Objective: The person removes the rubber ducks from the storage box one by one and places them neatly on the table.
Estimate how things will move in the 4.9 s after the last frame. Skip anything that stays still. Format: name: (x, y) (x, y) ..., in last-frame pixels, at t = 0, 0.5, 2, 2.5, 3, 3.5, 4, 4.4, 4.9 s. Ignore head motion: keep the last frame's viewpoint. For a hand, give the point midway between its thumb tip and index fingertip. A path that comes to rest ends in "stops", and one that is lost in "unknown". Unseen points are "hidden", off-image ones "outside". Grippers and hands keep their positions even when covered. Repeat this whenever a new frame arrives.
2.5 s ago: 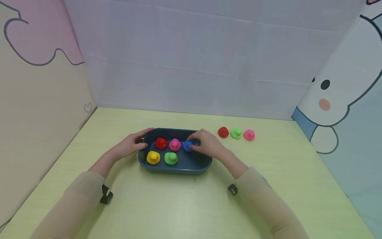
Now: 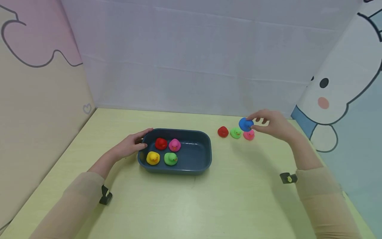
blue rubber duck: (246, 124) (257, 125) (261, 136) stops
right hand: (249, 125) (260, 125) (263, 134) (263, 134) (261, 130) (258, 127) (253, 122) (247, 120) (235, 121)

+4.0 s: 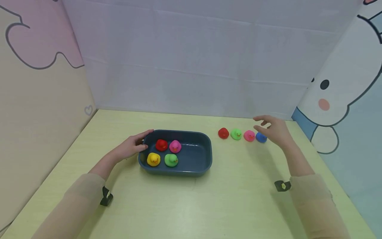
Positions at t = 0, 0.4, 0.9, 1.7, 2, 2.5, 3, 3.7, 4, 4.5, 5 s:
right hand: (253, 123) (247, 121) (235, 122) (209, 135) (199, 141) (185, 152) (176, 157) (171, 159) (171, 159) (171, 159) (174, 160)

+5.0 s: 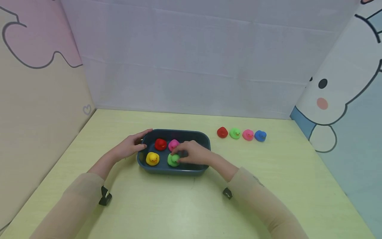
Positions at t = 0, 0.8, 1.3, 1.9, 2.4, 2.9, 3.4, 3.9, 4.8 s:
green rubber duck: (174, 160) (180, 154) (187, 149) (201, 145) (216, 138) (221, 141) (223, 143) stops
right hand: (173, 159) (179, 154) (187, 149) (201, 145) (217, 139) (222, 141) stops

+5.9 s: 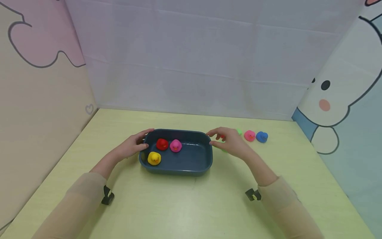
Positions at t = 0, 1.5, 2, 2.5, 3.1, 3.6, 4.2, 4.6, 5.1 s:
pink rubber duck: (176, 146) (176, 146) (175, 146) (176, 146) (176, 146) (178, 146) (182, 142) (188, 139) (200, 135)
right hand: (208, 140) (180, 143) (175, 143) (173, 145) (174, 145) (176, 145) (181, 142) (187, 139) (200, 135)

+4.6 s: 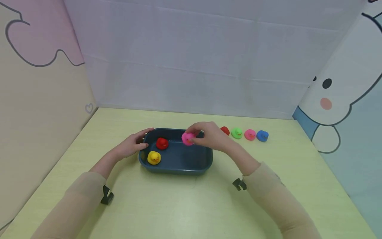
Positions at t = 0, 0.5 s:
pink rubber duck: (188, 138) (200, 135)
right hand: (187, 138) (200, 134)

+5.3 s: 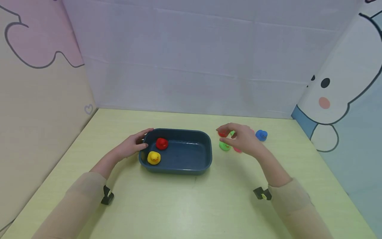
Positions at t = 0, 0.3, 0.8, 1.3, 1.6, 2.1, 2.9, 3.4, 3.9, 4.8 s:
yellow rubber duck: (154, 158) (154, 158) (154, 158) (154, 158) (154, 158) (154, 158) (154, 158) (153, 158) (154, 159) (164, 154)
right hand: (218, 136) (208, 134) (187, 138) (171, 141) (166, 143) (161, 149) (155, 155) (152, 156) (152, 157) (162, 152)

